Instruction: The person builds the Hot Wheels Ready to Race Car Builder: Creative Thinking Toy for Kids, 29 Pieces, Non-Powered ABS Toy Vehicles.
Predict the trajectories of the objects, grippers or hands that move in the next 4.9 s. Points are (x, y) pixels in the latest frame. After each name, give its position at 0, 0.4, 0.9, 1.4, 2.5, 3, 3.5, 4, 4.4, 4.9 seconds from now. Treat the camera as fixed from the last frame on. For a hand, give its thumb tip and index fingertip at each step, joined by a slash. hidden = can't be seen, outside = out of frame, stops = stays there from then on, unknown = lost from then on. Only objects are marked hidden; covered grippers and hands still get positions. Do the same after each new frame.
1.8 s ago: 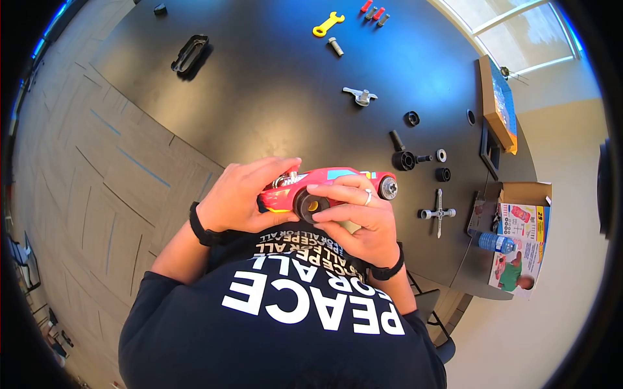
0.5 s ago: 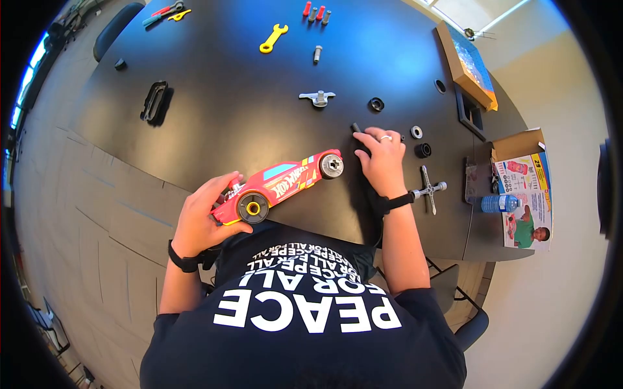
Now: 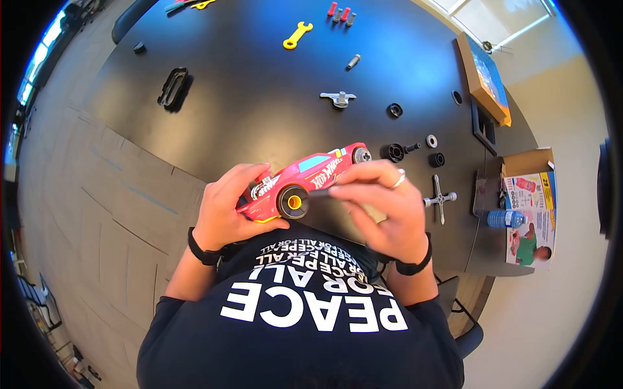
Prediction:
red and yellow toy car: (305, 180) (320, 184) (319, 172) (327, 171) (325, 172) (325, 171) (318, 173) (311, 155) (314, 153) (261, 139)
silver cross wrench: (440, 199) (440, 199) (438, 200) (425, 209) (374, 219) (370, 218) (437, 202) (429, 205) stops
black bolt: (320, 194) (322, 209) (310, 205) (337, 202) (338, 205) (337, 205) hidden hidden hidden hidden
large black wheel: (293, 201) (315, 208) (305, 203) (329, 200) (332, 204) (331, 203) (294, 207) (274, 166) hidden hidden
left hand: (287, 222)/(268, 163) (308, 230)/(290, 170) (301, 230)/(284, 163) (310, 208)/(306, 154) (316, 215)/(314, 164) (315, 215)/(312, 165) (265, 184)/(292, 166) (245, 131)/(277, 113) (317, 188)/(327, 153) (273, 184)/(249, 139)
right hand: (352, 194)/(340, 185) (358, 210)/(357, 189) (435, 211)/(445, 209) (440, 211)/(447, 203) (392, 219)/(398, 219) (391, 220)/(393, 222) (445, 211)/(446, 208) (436, 212)/(440, 208) (421, 187)/(431, 173) (380, 162)/(392, 144)

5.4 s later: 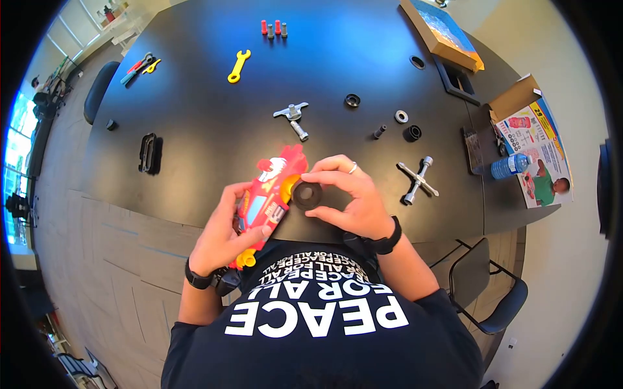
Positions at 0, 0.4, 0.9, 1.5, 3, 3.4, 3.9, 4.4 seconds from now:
large black wheel: (307, 194) (299, 190) (265, 170) (269, 182) (282, 183) (282, 181) (277, 182) (274, 180)
black wheel rim: (351, 100) (351, 100) (351, 100) (344, 125) (266, 184) (269, 182) stops
left hand: (268, 226)/(252, 183) (271, 231)/(260, 186) (237, 217)/(248, 179) (239, 234)/(246, 178) (252, 234)/(252, 181) (255, 233)/(252, 179) (249, 233)/(248, 180) (246, 228)/(249, 178)
right hand: (315, 207)/(305, 173) (337, 181)/(338, 148) (343, 131)/(343, 103) (346, 123)/(346, 118) (277, 175)/(267, 166) (276, 178)/(273, 161) (384, 126)/(392, 110) (382, 139)/(388, 116)

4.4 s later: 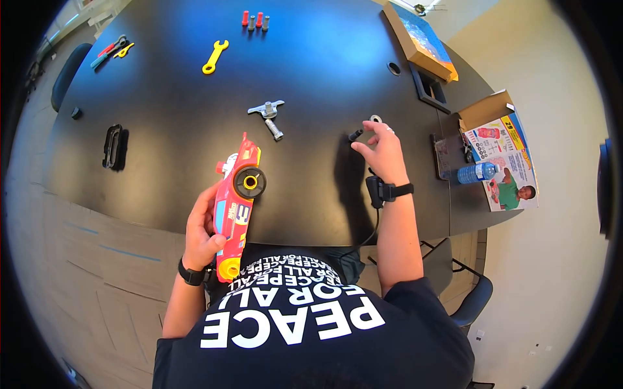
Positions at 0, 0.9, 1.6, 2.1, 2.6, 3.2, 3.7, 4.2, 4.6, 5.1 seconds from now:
red and yellow toy car: (237, 208) (238, 209) (241, 207) (239, 207) (235, 191) (240, 190) (209, 195) (218, 187) (221, 185) (231, 179)
silver cross wrench: (390, 183) (390, 183) (390, 183) (382, 170) (331, 182) (334, 189) (372, 171) (368, 168) stops
black bolt: (355, 135) (253, 183) (258, 180) (262, 185) (275, 172) (281, 173) (200, 162) (194, 152) (210, 146) (228, 136)
large black wheel: (250, 182) (253, 182) (256, 179) (257, 182) (269, 172) (276, 172) (202, 162) (198, 152) (211, 148) (227, 138)
black wheel rim: (250, 182) (250, 183) (257, 177) (257, 181) (274, 173) (282, 174) (203, 163) (200, 152) (210, 148) (225, 139)
small black wheel: (385, 138) (385, 138) (385, 138) (385, 138) (385, 138) (385, 138) (385, 138) (385, 138) (389, 137) (265, 224)
left hand: (224, 234)/(222, 178) (226, 234)/(223, 178) (230, 227)/(224, 177) (242, 237)/(214, 175) (255, 234)/(203, 171) (259, 230)/(213, 173) (223, 223)/(188, 170) (219, 210)/(198, 163) (227, 206)/(204, 163) (237, 193)/(212, 156)
right hand: (357, 142)/(365, 121) (271, 183)/(258, 177) (395, 187)/(401, 173) (386, 177)/(388, 170) (353, 188)/(353, 179) (338, 197)/(351, 174) (380, 172)/(378, 162) (390, 159)/(390, 145) (386, 140)/(385, 124) (279, 233)/(261, 208)

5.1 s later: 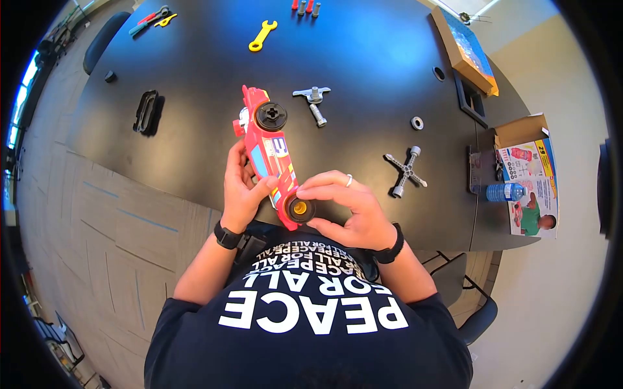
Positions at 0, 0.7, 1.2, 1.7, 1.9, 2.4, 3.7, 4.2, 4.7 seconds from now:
silver wheel rim: (417, 123) (415, 123) (349, 175) (300, 213) (297, 214) stops
right hand: (313, 220)/(301, 191) (412, 129)/(414, 109) (351, 184)/(347, 157) (311, 224)/(297, 196) (308, 225)/(294, 199) stops

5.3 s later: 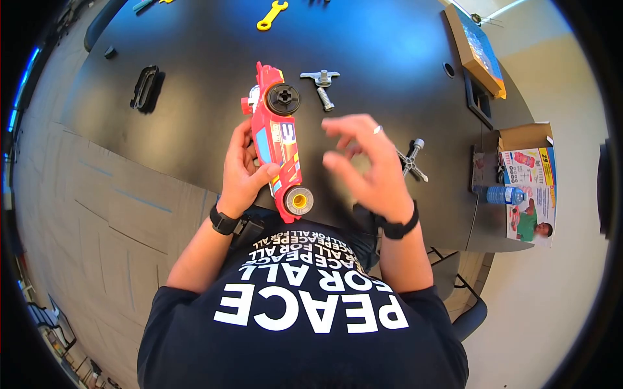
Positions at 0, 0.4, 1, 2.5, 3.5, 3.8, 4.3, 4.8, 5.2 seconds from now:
red and yellow toy car: (276, 143) (275, 141) (273, 138) (215, 153) (211, 157) (218, 129) (233, 132) (240, 135) (238, 137)
silver cross wrench: (410, 161) (410, 161) (410, 161) (357, 192) (356, 182) (391, 174) (427, 156) (420, 146) (420, 146)
black bolt: (284, 97) (280, 97) (278, 93) (196, 129) (240, 148) (253, 114) (201, 88) (203, 95) (204, 96)
large black wheel: hidden hidden hidden hidden (173, 112) (205, 99) (246, 85) (264, 95) (262, 96)
large black wheel: (282, 99) (278, 99) (276, 95) (194, 129) (229, 146) (245, 113) (206, 89) (212, 96) (213, 97)
black wheel rim: (283, 98) (279, 98) (277, 94) (195, 129) (235, 147) (250, 114) (202, 88) (204, 95) (205, 96)
small black wheel: (298, 200) (299, 198) (301, 193) (293, 171) (298, 165) (294, 179) (253, 186) (227, 191) (230, 191)
silver wheel rim: (299, 201) (300, 199) (303, 194) (298, 174) (305, 167) (298, 181) (250, 189) (219, 193) (222, 194)
long silver bolt: (325, 99) (326, 118) (305, 194) (303, 176) (309, 168) (302, 182) (248, 189) (217, 194) (220, 194)
left hand: (277, 163)/(260, 115) (276, 161)/(255, 115) (277, 156)/(252, 112) (262, 174)/(205, 112) (283, 184)/(219, 118) (270, 179)/(212, 111) (198, 133)/(231, 103) (201, 133)/(252, 111) (197, 133)/(249, 114)
right hand: (323, 166)/(324, 130) (333, 127)/(333, 115) (323, 200)/(315, 168) (376, 201)/(377, 190) (365, 190)/(375, 177) (401, 179)/(402, 176) (434, 158)/(432, 160) (337, 105)/(359, 97) (325, 86)/(341, 79)

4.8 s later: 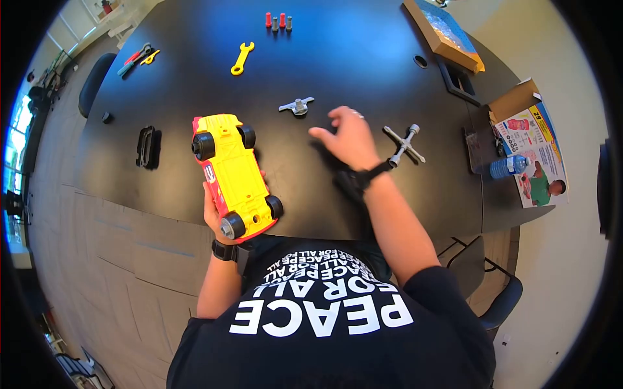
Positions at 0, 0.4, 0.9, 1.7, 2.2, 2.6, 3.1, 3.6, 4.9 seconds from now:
red and yellow toy car: (235, 175) (234, 177) (237, 175) (233, 178) (224, 178) (221, 173) (225, 173) (224, 172) (232, 171)
large black wheel: (247, 136) (247, 137) (251, 137) (242, 135) (224, 131) (213, 130) (213, 130) (212, 131) (230, 127)
large black wheel: (203, 146) (205, 146) (210, 144) (199, 150) (184, 158) (182, 163) (181, 163) (181, 163) (193, 154)
small black wheel: (234, 226) (237, 225) (238, 226) (234, 226) (235, 224) (242, 213) (236, 212) (239, 209) (236, 215)
silver wheel rim: (227, 229) (230, 229) (231, 228) (228, 230) (229, 229) (236, 218) (231, 218) (235, 215) (229, 219)
silver winged bumper piece: (297, 105) (299, 106) (310, 148) (310, 148) (303, 160) (260, 197) (271, 202) (299, 216) (263, 206)
short silver bolt: (299, 104) (306, 105) (297, 137) hidden hidden hidden (304, 184) hidden (302, 189)
left hand: (200, 179)/(241, 152) (198, 180)/(239, 155) (202, 177)/(244, 156) (198, 186)/(238, 149) (193, 187)/(222, 150) (196, 184)/(223, 155) (193, 183)/(221, 154) (196, 183)/(217, 156) (201, 176)/(234, 153)
right hand: (316, 128)/(335, 115) (302, 113)/(316, 103) (329, 137)/(329, 121) (331, 147)/(324, 143) (301, 158)/(307, 147) (263, 200)/(261, 183) (292, 192)/(280, 174) (309, 221)/(294, 206) (288, 201)/(278, 182)

